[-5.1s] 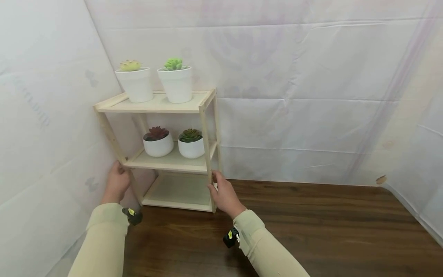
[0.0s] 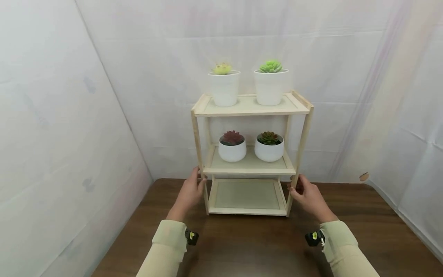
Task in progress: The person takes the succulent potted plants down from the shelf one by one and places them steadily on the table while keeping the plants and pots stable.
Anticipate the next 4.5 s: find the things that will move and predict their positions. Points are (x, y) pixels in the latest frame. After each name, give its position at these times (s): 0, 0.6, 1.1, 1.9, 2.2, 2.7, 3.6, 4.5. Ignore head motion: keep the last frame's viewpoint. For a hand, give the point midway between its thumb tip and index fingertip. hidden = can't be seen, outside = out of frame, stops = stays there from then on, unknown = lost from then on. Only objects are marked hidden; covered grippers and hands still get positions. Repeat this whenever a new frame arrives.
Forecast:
left hand: (199, 171) (198, 172) (199, 172) (201, 166) (205, 165) stops

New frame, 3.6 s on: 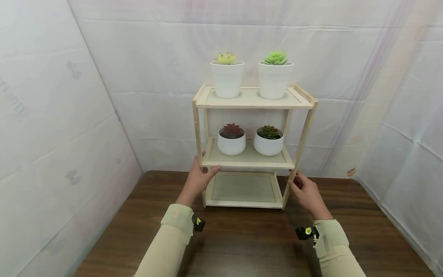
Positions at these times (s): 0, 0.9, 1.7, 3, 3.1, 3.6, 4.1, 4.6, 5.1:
right hand: (284, 176) (291, 176) (293, 171) (282, 159) (281, 158) (278, 154) (275, 152) (273, 148) (272, 146)

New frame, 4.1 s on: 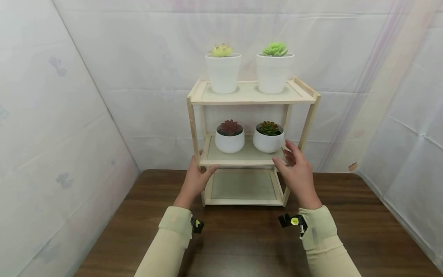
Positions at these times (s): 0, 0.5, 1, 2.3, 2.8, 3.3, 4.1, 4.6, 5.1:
right hand: (275, 150) (273, 145) (272, 143) (270, 137) (270, 135) (269, 132) stops

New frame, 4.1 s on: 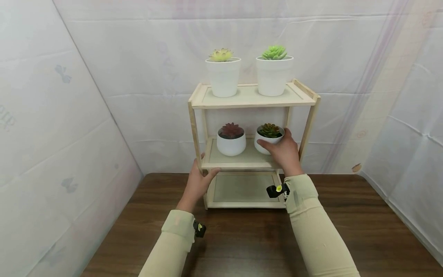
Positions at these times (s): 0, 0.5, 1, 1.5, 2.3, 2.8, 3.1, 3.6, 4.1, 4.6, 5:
dark green succulent in round white pot: (269, 139) (269, 140) (269, 140) (270, 140) (268, 142) (269, 145) (269, 148) (271, 152) (274, 155) (280, 160) (284, 163)
right hand: (268, 133) (268, 133) (268, 132) (269, 133) (267, 135) (267, 137) (267, 140) (269, 144) (270, 148) (278, 153) (281, 157)

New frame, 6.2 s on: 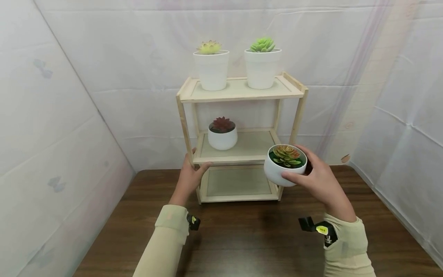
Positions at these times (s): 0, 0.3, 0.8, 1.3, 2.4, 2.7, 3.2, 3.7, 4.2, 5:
dark green succulent in round white pot: (285, 165) (292, 166) (300, 168) (303, 167) (307, 169) (308, 169) (309, 168) (309, 168) (308, 168) (305, 171)
right hand: (283, 159) (290, 160) (298, 162) (302, 162) (308, 164) (309, 164) (310, 163) (310, 163) (309, 163) (305, 167)

